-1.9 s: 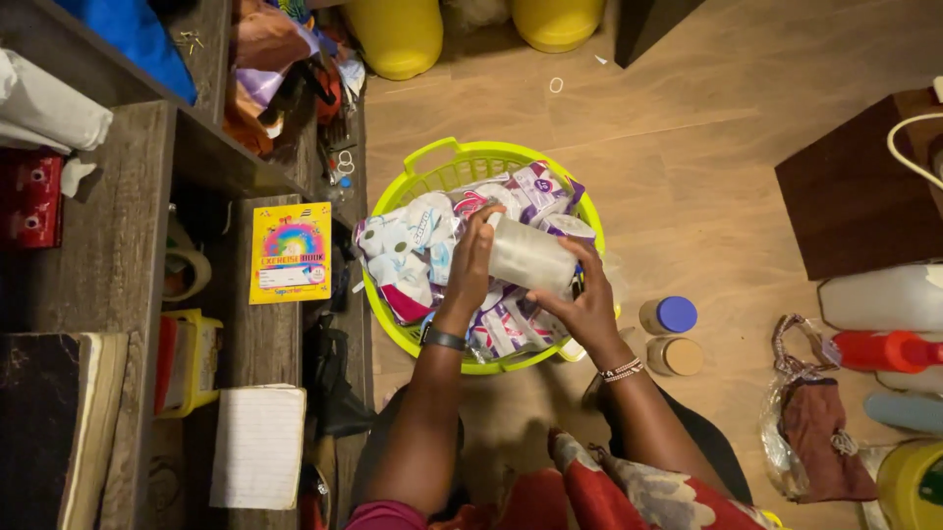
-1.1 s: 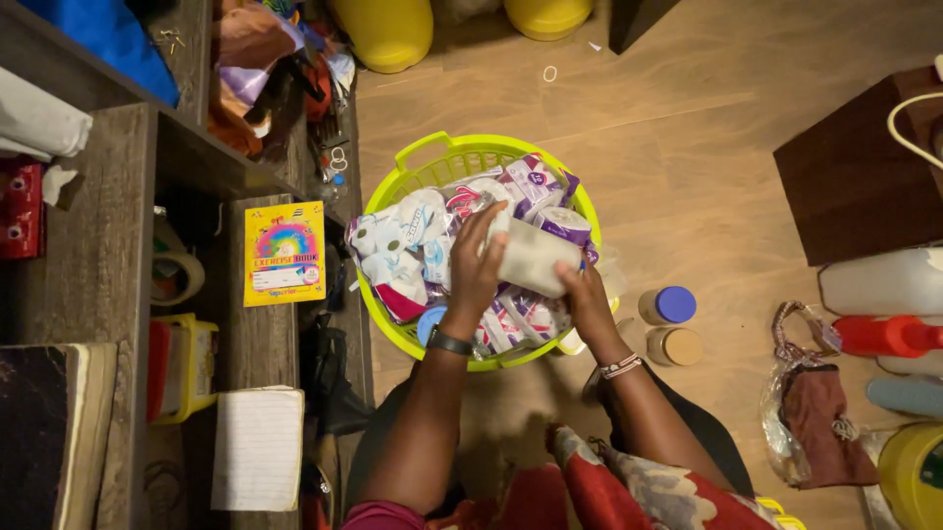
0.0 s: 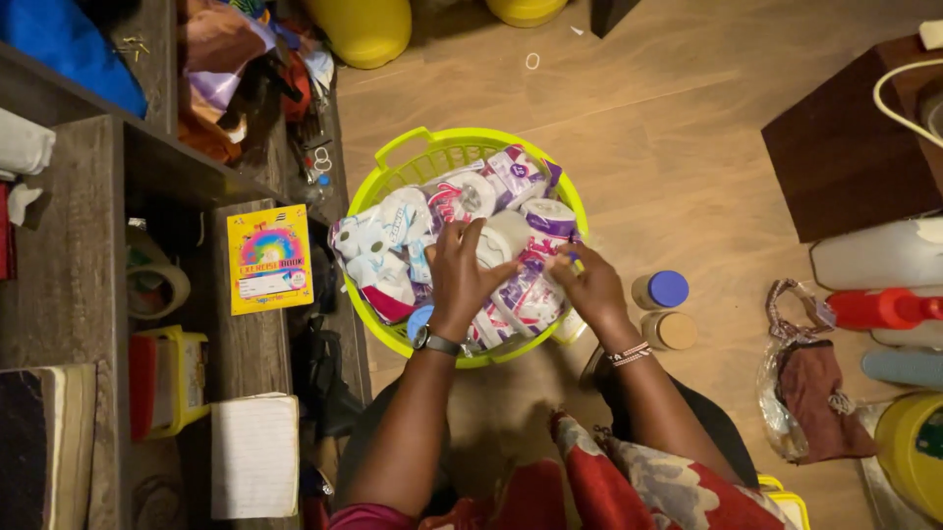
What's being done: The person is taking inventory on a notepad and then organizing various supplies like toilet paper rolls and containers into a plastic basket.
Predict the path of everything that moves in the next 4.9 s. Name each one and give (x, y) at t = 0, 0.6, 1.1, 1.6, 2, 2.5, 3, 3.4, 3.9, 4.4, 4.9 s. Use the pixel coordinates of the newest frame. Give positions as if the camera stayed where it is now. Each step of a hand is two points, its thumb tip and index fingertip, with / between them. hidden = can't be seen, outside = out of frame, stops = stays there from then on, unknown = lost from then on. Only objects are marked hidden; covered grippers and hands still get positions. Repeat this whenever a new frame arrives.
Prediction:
translucent jar with white lid: (500, 240) (453, 209) (504, 234) (518, 231) (521, 225) (514, 232) stops
jar with tan lid: (669, 330) (669, 330) (669, 330) (669, 330) (669, 330) (669, 330) (675, 330) (680, 330) (674, 340) (724, 290) (563, 210)
yellow pen with blue cap: (573, 264) (568, 273) (559, 282) (546, 284) (562, 261) (599, 257) (462, 204) (445, 209) (441, 208) (413, 208) (399, 199)
left hand: (517, 273)/(485, 221) (481, 240)/(454, 195) (532, 260)/(508, 219) (539, 240)/(502, 217) (531, 241)/(497, 213) (569, 266)/(574, 239) (460, 213)/(465, 210) (453, 216)/(453, 213) (448, 219)/(448, 215) (420, 216)/(421, 213) (408, 209)/(410, 209)
right hand: (551, 264)/(563, 247) (546, 282)/(560, 266) (536, 295)/(551, 270) (531, 301)/(543, 269) (548, 260)/(553, 253) (602, 247)/(581, 202) (686, 219)/(682, 204) (672, 327)/(717, 317) (662, 348)/(700, 339) (733, 321)/(795, 281) (597, 224)/(651, 169)

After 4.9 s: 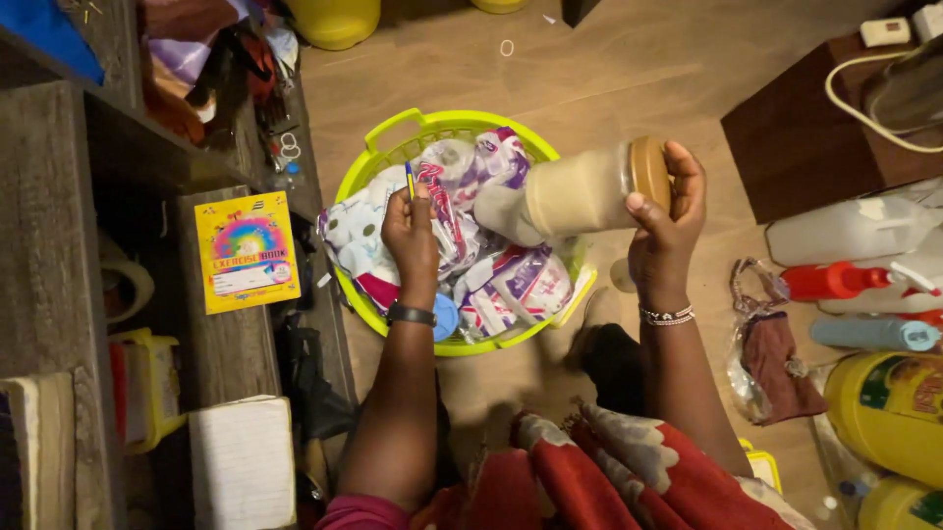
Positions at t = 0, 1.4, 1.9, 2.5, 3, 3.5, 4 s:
jar with tan lid: (597, 188) (736, 210) (696, 275) (715, 208) stops
jar with dark blue lid: (642, 273) (642, 273) (642, 273) (642, 273) (664, 214) (680, 184) (680, 184)
yellow pen with blue cap: (411, 183) (440, 195) (423, 211) (437, 214) (435, 218) (446, 215) (473, 216)
left hand: (421, 193)/(422, 193) (450, 202)/(449, 197) (433, 209)/(429, 207) (449, 212)/(445, 211) (447, 217)/(444, 213) (455, 212)/(453, 213) (482, 214)/(477, 207)
right hand: (631, 202)/(679, 148) (735, 205)/(796, 186) (704, 254)/(739, 255) (670, 239)/(663, 229) (660, 222)/(687, 197) (587, 247)/(591, 234) (610, 257)/(605, 248)

